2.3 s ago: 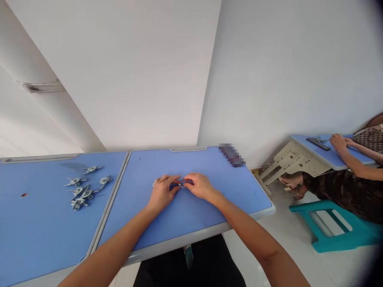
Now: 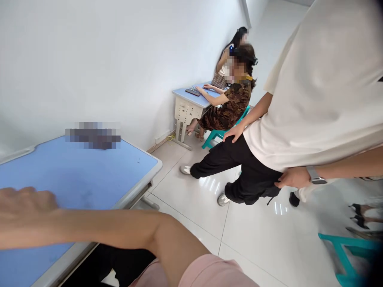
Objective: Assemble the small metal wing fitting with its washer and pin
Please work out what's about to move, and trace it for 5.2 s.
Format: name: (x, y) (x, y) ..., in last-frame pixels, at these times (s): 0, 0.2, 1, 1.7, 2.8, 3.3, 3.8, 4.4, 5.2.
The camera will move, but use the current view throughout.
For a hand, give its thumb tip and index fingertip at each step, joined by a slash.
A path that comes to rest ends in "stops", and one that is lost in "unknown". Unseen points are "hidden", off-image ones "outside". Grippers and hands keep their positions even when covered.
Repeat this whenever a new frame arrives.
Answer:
small metal pin: hidden hidden hidden (2, 197) hidden hidden outside outside outside

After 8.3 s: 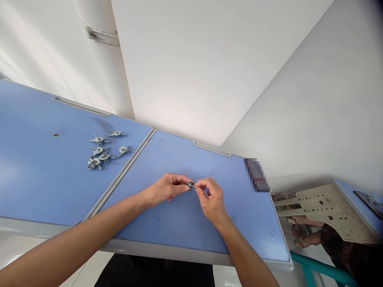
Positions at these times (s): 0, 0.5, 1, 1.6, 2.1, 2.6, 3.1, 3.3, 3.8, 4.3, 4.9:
left hand: (193, 188)/(193, 188) (193, 186)/(189, 187) (185, 182)/(185, 182) (185, 188)/(186, 186) (182, 188)/(187, 187) (183, 188)/(186, 187) (182, 187)/(185, 188) (183, 188)/(186, 188) (174, 169)/(184, 173) (182, 172)/(193, 182) (174, 178)/(181, 172)
right hand: (198, 186)/(196, 189) (198, 187)/(195, 190) (197, 185)/(195, 188) (195, 185)/(191, 187) (192, 180)/(189, 180) (190, 182)/(189, 182) (190, 189)/(189, 192) (191, 188)/(190, 190) (196, 190)/(193, 188) (187, 189)/(184, 191) (200, 177)/(197, 178)

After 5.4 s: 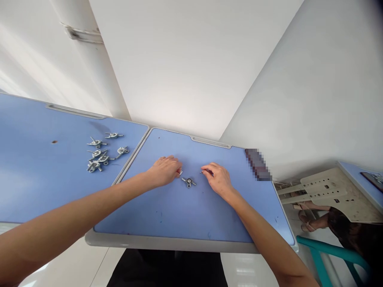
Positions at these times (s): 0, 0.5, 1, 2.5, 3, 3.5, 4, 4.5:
flat oval metal washer: (180, 171) (184, 176) (190, 182) (190, 199) (180, 185) (184, 195) (188, 205) (189, 181)
small metal pin: hidden hidden hidden (195, 201) (191, 194) (193, 202) (196, 210) (195, 185)
left hand: (179, 175)/(177, 176) (183, 172)/(187, 170) (193, 186)/(192, 181) (190, 200)/(191, 196) (183, 184)/(186, 184) unknown
right hand: (204, 171)/(200, 171) (212, 168)/(210, 168) (193, 186)/(189, 185) (197, 201)/(196, 207) (198, 193)/(198, 196) unknown

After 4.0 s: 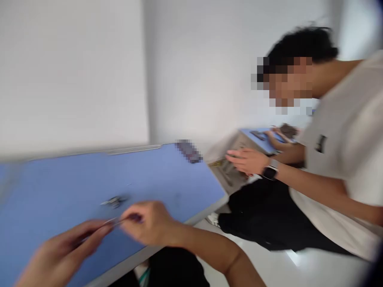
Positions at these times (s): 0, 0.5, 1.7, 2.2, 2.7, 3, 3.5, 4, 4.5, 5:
small metal wing fitting: (115, 202) (114, 197) (109, 205) (115, 201) (120, 196) (114, 197) stops
flat oval metal washer: (112, 222) (113, 197) (109, 205) (114, 201) (118, 198) (114, 196) stops
small metal pin: (120, 220) (122, 197) hidden hidden hidden hidden hidden hidden hidden hidden
left hand: (111, 222)/(113, 226) (101, 209)/(110, 195) unknown
right hand: (122, 222)/(117, 221) (126, 197)/(123, 202) (114, 204)/(121, 203) unknown

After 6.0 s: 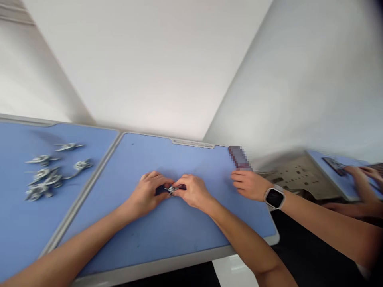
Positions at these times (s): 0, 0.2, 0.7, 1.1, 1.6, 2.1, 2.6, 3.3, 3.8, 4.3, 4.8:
right hand: (170, 192)/(169, 188) (168, 193)/(168, 188) (227, 185)/(224, 182) (221, 179)/(218, 180) (183, 190)/(181, 185) (174, 190)/(171, 189) (174, 189)/(172, 188) (175, 188)/(172, 189) (167, 194)/(171, 189) (175, 191)/(171, 189) (173, 193)/(175, 196)

